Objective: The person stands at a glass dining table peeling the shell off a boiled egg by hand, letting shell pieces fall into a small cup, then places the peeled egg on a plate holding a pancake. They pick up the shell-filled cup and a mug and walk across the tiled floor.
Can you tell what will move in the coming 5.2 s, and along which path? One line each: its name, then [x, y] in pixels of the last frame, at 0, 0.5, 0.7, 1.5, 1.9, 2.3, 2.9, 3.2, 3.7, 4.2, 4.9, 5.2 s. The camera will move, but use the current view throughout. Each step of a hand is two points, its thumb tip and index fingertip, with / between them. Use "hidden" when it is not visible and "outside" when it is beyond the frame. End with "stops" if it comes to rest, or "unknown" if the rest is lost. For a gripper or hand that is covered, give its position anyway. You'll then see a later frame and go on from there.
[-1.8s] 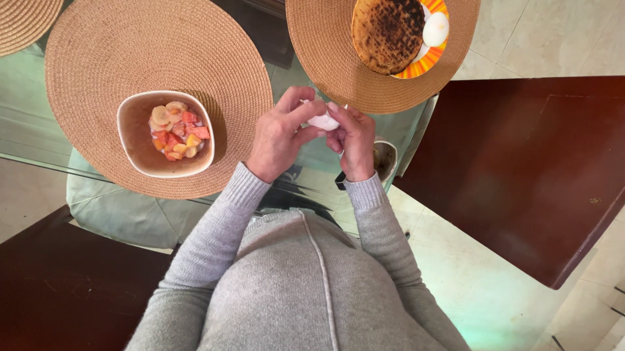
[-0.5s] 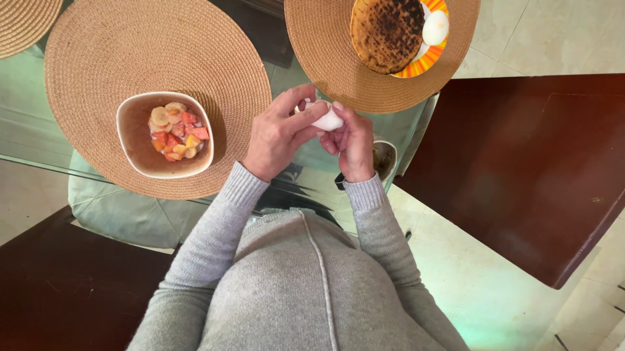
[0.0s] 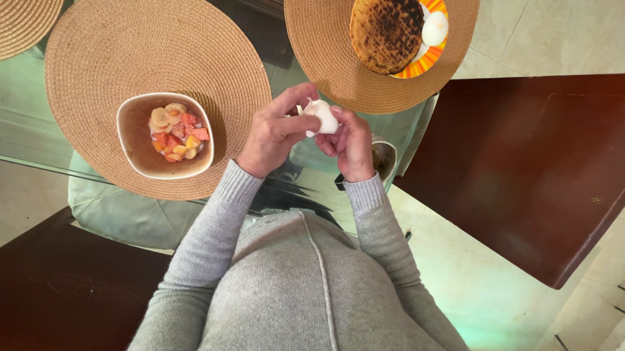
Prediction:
white boiled egg: [323, 117] [316, 114] [317, 117] [334, 117] [332, 116] [330, 113] [329, 112] [332, 111] [329, 114] [328, 116] [341, 114] [337, 110]
left hand: [312, 135]/[317, 126] [304, 134]/[310, 122] [309, 133]/[308, 125] [297, 127]/[296, 117] [301, 116]/[295, 105] [308, 121]/[309, 102] [322, 131]/[323, 119] [315, 125]/[316, 113] [317, 125]/[325, 112] [319, 133]/[320, 121] [303, 118]/[306, 108] [307, 117]/[315, 80]
right hand: [339, 105]/[320, 116] [322, 115]/[318, 103] [326, 115]/[314, 110] [348, 111]/[329, 112] [347, 112]/[328, 108] [345, 110]/[328, 109] [342, 107]/[330, 109] [348, 106]/[329, 109] [343, 107]/[325, 109] [340, 108]/[325, 113] [360, 105]/[336, 111] [353, 107]/[333, 107]

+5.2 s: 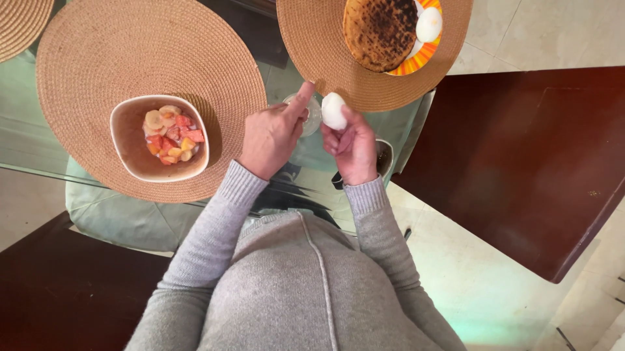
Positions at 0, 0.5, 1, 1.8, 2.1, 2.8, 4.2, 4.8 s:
white boiled egg: [334, 111] [333, 111] [332, 112] [335, 117] [377, 108] [397, 79] [390, 51] [390, 51]
left hand: [303, 119]/[309, 82] [299, 116]/[307, 88] [301, 132]/[314, 106] [304, 124]/[309, 94] [295, 121]/[300, 83] [298, 119]/[302, 96] [272, 132]/[280, 110] [273, 125]/[274, 113]
right hand: [349, 107]/[330, 108] [327, 126]/[339, 99] [322, 128]/[348, 91] [329, 133]/[355, 92] [372, 120]/[397, 88] [391, 87]/[407, 76] [301, 144]/[297, 114] [348, 139]/[358, 119]

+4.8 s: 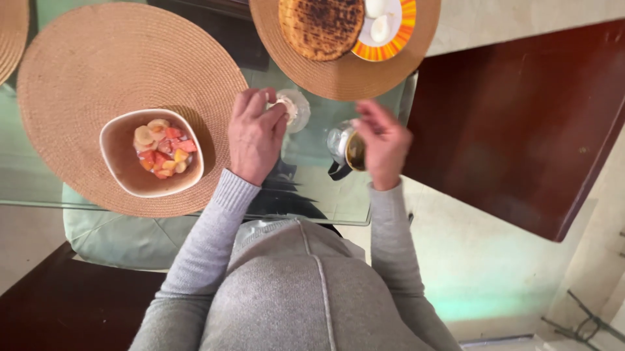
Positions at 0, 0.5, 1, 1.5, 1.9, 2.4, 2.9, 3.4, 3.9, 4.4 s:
small clear plastic cup: [289, 110] [289, 110] [301, 106] [313, 113] [323, 117] [339, 118] [367, 140] [378, 170] [366, 162] [361, 152]
metal mug with black handle: [352, 147] [352, 147] [352, 147] [366, 141] [378, 140] [373, 133] [380, 148] [412, 168] [411, 157] [440, 148]
left hand: [283, 119]/[282, 107] [297, 127]/[290, 106] [294, 133]/[290, 120] [300, 141]/[300, 126] [310, 146]/[308, 131] [337, 146]/[319, 138] [355, 170]/[338, 157] [359, 195]/[349, 177] [350, 189]/[342, 167] [349, 180]/[339, 162]
right hand: [355, 122]/[363, 101] [395, 160]/[399, 155] [336, 189]/[339, 172] [353, 168]/[338, 173] [377, 172]/[367, 186] [383, 163]/[372, 166] [389, 178]/[378, 187] [423, 200]/[410, 211] [421, 194]/[407, 204] [449, 190]/[430, 206]

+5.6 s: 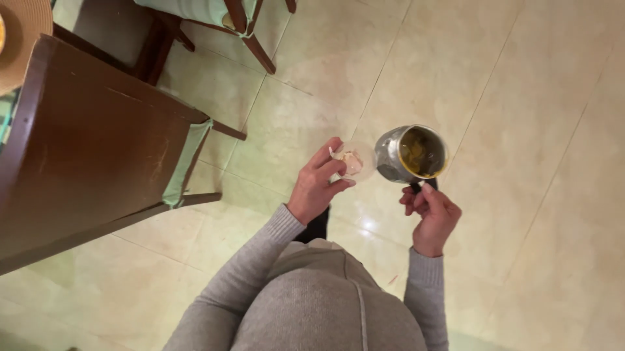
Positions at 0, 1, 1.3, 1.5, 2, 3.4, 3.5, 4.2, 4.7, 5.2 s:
small clear plastic cup: [353, 162] [357, 153] [360, 156] [366, 162] [375, 166] [383, 160] [386, 162] [385, 157] [381, 157] [381, 147]
metal mug with black handle: [414, 154] [411, 142] [416, 152] [419, 164] [439, 179] [444, 173] [444, 168] [443, 162] [440, 149] [446, 146]
left hand: [350, 185]/[339, 173] [353, 177]/[345, 168] [357, 179]/[349, 169] [359, 181]/[354, 172] [366, 183]/[357, 173] [375, 179]/[369, 166] [376, 181]/[370, 168] [375, 176]/[365, 167] [373, 180]/[363, 172] [375, 173]/[370, 161]
right hand: [429, 187]/[417, 203] [434, 174]/[420, 191] [437, 187]/[422, 204] [439, 199]/[424, 214] [451, 220]/[438, 237] [453, 214]/[436, 222] [456, 210]/[438, 219] [452, 205]/[434, 218] [452, 190]/[437, 191] [456, 190]/[441, 198]

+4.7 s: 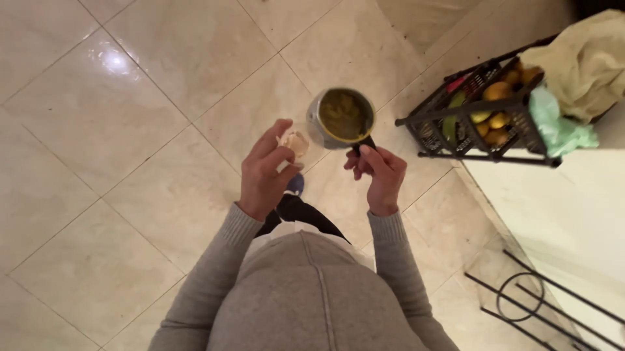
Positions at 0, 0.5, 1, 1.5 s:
small clear plastic cup: [297, 142] [294, 134] [290, 131] [290, 124]
metal mug with black handle: [342, 118] [345, 113] [347, 109] [345, 98]
left hand: [299, 166]/[287, 161] [299, 160]/[289, 150] [293, 151]/[283, 143] [294, 150]/[282, 143]
right hand: [366, 147]/[356, 154] [369, 145]/[362, 158] [371, 142]/[363, 154] [371, 135]/[362, 148]

